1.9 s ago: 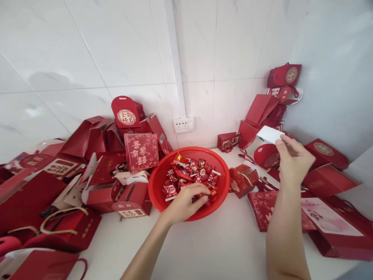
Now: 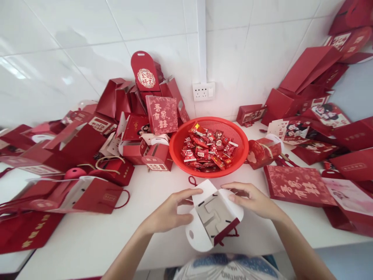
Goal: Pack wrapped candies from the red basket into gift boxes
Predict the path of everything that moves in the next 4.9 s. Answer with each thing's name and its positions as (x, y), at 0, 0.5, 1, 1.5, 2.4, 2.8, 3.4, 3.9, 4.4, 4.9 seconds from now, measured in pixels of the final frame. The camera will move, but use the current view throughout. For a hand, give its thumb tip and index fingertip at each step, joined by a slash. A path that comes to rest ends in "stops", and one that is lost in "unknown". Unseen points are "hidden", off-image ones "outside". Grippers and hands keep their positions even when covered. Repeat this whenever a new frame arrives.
red gift box with gold round emblem and cord handles: (213, 215) (208, 209) (207, 209) (209, 205) stops
handful of red wrapped candies: hidden hidden hidden hidden hidden hidden (207, 138) (207, 141) (215, 137) (220, 134)
left hand: (191, 218)/(204, 192) (189, 208)/(197, 184) (190, 205)/(192, 180) (189, 200)/(191, 178) (197, 161)/(204, 141) (200, 156)/(197, 152) (209, 147)/(204, 146) (202, 139)/(208, 132) (204, 142)/(205, 144) (208, 151)/(208, 147)
right hand: (227, 195)/(220, 188) (224, 189)/(227, 195) (226, 223)/(217, 191) (230, 204)/(220, 181) (209, 151)/(204, 142) (209, 151)/(202, 141) (212, 139)/(214, 141) (208, 144)/(208, 136) (213, 139)/(214, 135) (218, 137)/(219, 134)

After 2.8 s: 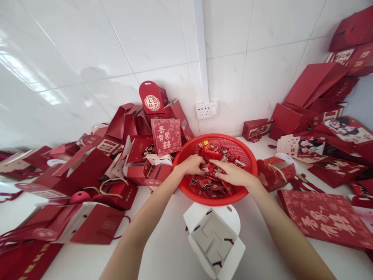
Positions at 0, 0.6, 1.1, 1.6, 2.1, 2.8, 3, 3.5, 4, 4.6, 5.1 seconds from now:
handful of red wrapped candies: hidden (212, 158) (212, 161) (221, 157) (226, 154) (228, 154) (228, 154) (226, 157) (224, 155) (227, 158) (232, 159)
left hand: (205, 176)/(202, 171) (215, 167)/(209, 166) (207, 159)/(213, 151) (209, 162)/(211, 163) (214, 171)/(214, 167) (204, 175)/(210, 164) (206, 176)/(212, 166) (209, 173)/(208, 173) (215, 156)/(213, 158) (216, 152)/(217, 145) (220, 163)/(226, 152)
right hand: (215, 172)/(207, 160) (218, 160)/(219, 162) (213, 165)/(213, 156) (219, 160)/(219, 156) (224, 158)/(224, 154) (225, 159)/(228, 156) (225, 159)/(228, 156) (222, 157)/(224, 152) (223, 156)/(227, 153) (222, 158)/(225, 156) (224, 153)/(226, 151)

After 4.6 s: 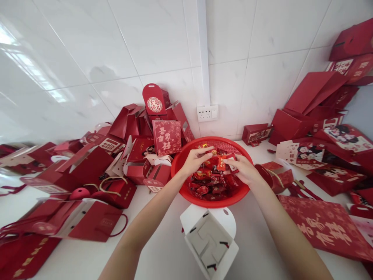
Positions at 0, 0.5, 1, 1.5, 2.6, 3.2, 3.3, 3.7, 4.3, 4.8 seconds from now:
handful of red wrapped candies: (225, 162) (229, 163) (231, 163) (229, 163) (207, 173) (206, 178) (206, 177) (206, 176) (208, 176) (212, 178)
left hand: (214, 155)/(216, 148) (218, 166)/(225, 156) (196, 166)/(202, 164) (206, 156)/(206, 161) (197, 165)/(203, 166) (199, 170)/(201, 178) (198, 169)/(199, 177) (196, 168)/(200, 171) (201, 175)/(197, 183) (202, 180)/(203, 174)
right hand: (220, 161)/(223, 160) (222, 157)/(224, 154) (224, 160)/(226, 156) (224, 159)/(226, 155) (202, 178)/(211, 173) (202, 190)/(208, 178) (202, 188)/(209, 178) (206, 182)/(213, 178) (206, 181)/(214, 176) (217, 179)/(215, 168)

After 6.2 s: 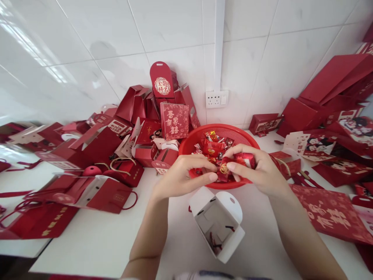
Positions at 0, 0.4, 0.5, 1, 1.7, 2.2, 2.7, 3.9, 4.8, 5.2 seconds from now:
red gift box with gold round emblem and cord handles: (217, 223) (217, 223) (217, 223) (212, 227) (202, 233) (182, 217) (195, 173) (207, 177) (203, 176) (202, 176)
handful of red wrapped candies: (234, 165) (227, 185) (226, 186) (211, 235) (211, 235) (211, 235) (200, 178) hidden hidden hidden
left hand: (217, 174)/(218, 177) (206, 185)/(207, 187) (204, 192)/(200, 197) (191, 199)/(199, 198) (191, 199)/(199, 202) (189, 183)/(193, 187) (185, 148)/(182, 147) (201, 161)/(203, 161) stops
right hand: (225, 166)/(224, 162) (212, 187)/(213, 187) (212, 185)/(215, 188) (208, 184)/(210, 187) (203, 205)/(197, 203) (212, 195)/(221, 191) (221, 165)/(216, 156) (219, 152)/(224, 138) (222, 154)/(219, 152) (228, 163)/(224, 151)

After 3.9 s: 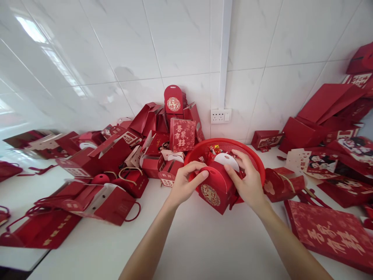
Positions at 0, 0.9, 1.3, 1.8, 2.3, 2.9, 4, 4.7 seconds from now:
red gift box with gold round emblem and cord handles: (217, 185) (212, 185) (211, 184) (222, 188) (220, 186) (220, 184) (245, 197) (246, 206)
left hand: (208, 172)/(210, 172) (205, 173)/(211, 175) (206, 173)/(210, 173) (206, 170)/(209, 164) (201, 184)/(207, 174) (178, 168)/(180, 154) (245, 178)/(248, 161) (232, 182)/(248, 159)
right hand: (225, 164)/(230, 151) (227, 166)/(225, 164) (234, 175)/(230, 163) (228, 179)/(224, 171) (227, 180)/(221, 175) (225, 180)/(217, 164) (242, 187)/(239, 154) (239, 212)/(234, 164)

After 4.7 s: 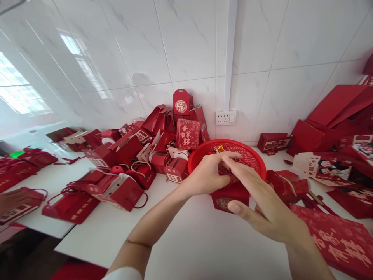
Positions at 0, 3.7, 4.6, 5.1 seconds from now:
left hand: (226, 177)/(243, 157) (193, 162)/(194, 160) (230, 182)/(236, 186) (230, 183)/(235, 188)
right hand: (228, 202)/(226, 159) outside unknown

